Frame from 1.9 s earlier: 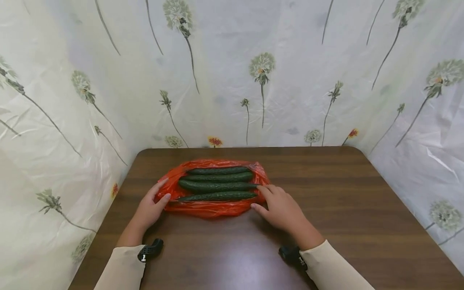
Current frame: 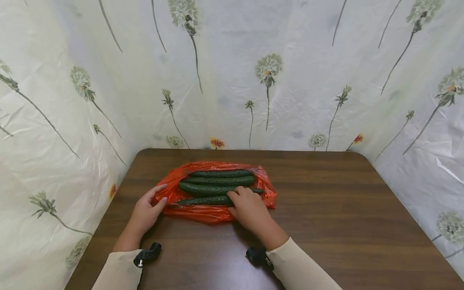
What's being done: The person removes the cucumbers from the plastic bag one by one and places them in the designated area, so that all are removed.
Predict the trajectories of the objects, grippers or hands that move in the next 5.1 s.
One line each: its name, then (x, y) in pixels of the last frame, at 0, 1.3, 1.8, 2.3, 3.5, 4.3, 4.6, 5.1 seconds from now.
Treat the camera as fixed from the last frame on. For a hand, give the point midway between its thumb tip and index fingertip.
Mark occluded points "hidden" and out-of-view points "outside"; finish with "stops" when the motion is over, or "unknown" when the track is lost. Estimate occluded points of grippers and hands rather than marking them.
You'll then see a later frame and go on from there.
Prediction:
long straight green cucumber: (217, 201) (217, 201) (217, 204) (218, 204) (224, 198) (236, 190) (244, 189) (254, 184)
right hand: (237, 199) (229, 200) (229, 202) (228, 202) (233, 197) (248, 189) (255, 187) (265, 183)

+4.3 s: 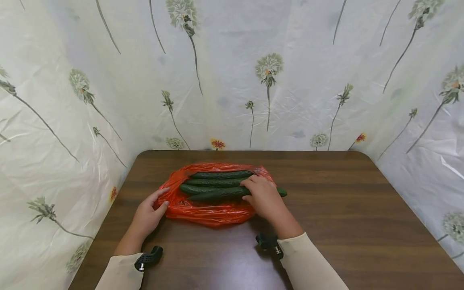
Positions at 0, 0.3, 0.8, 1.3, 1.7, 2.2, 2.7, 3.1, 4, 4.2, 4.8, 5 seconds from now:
long straight green cucumber: (238, 192) (245, 190) (256, 185) (269, 181) (280, 179) (292, 180) (303, 181) (310, 181) (329, 184) stops
right hand: (249, 190) (256, 188) (267, 184) (280, 181) (290, 179) (302, 179) (313, 180) (319, 179) (337, 181) (339, 182) (335, 183) (331, 180)

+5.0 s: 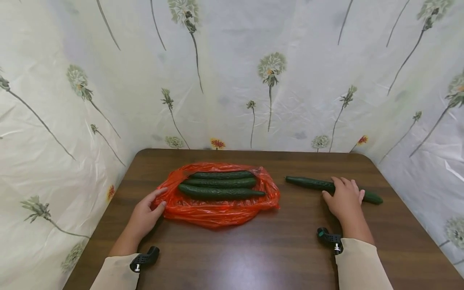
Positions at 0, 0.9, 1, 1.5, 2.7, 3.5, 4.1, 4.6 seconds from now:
right hand: (332, 183) (294, 176) (285, 176) (256, 180) (232, 189) (225, 191) stops

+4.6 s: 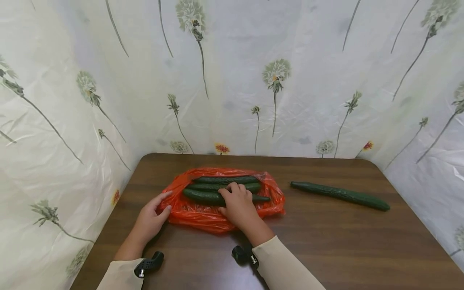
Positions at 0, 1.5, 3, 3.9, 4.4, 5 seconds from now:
curved green cucumber: (223, 198) (225, 199) (233, 192) (245, 191) (251, 191) (263, 190)
right hand: (227, 197) (231, 194) (241, 191) (251, 191) (256, 190) (267, 188)

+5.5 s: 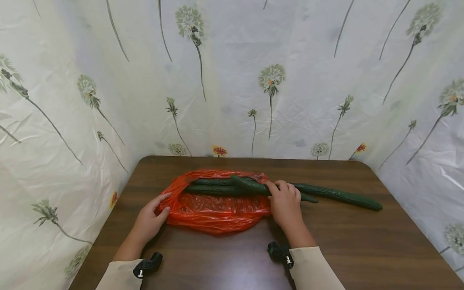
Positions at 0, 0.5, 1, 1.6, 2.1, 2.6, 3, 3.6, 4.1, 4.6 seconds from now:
curved green cucumber: (273, 190) (280, 190) (292, 191) (303, 194) (313, 196) (325, 200) (334, 203) (342, 206) stops
right hand: (274, 188) (281, 188) (293, 189) (305, 190) (313, 193) (324, 196) (331, 198) (339, 201) stops

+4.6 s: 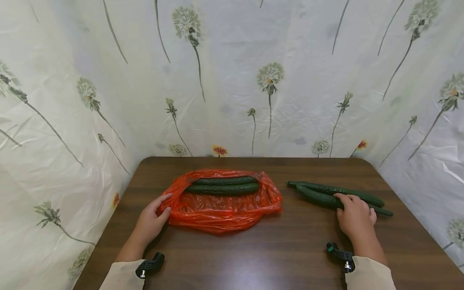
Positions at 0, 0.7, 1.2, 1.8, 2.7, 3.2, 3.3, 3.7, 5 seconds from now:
right hand: (340, 199) (340, 197) (338, 197) (330, 192) (291, 190) (272, 185) (269, 185) (257, 186) (236, 188)

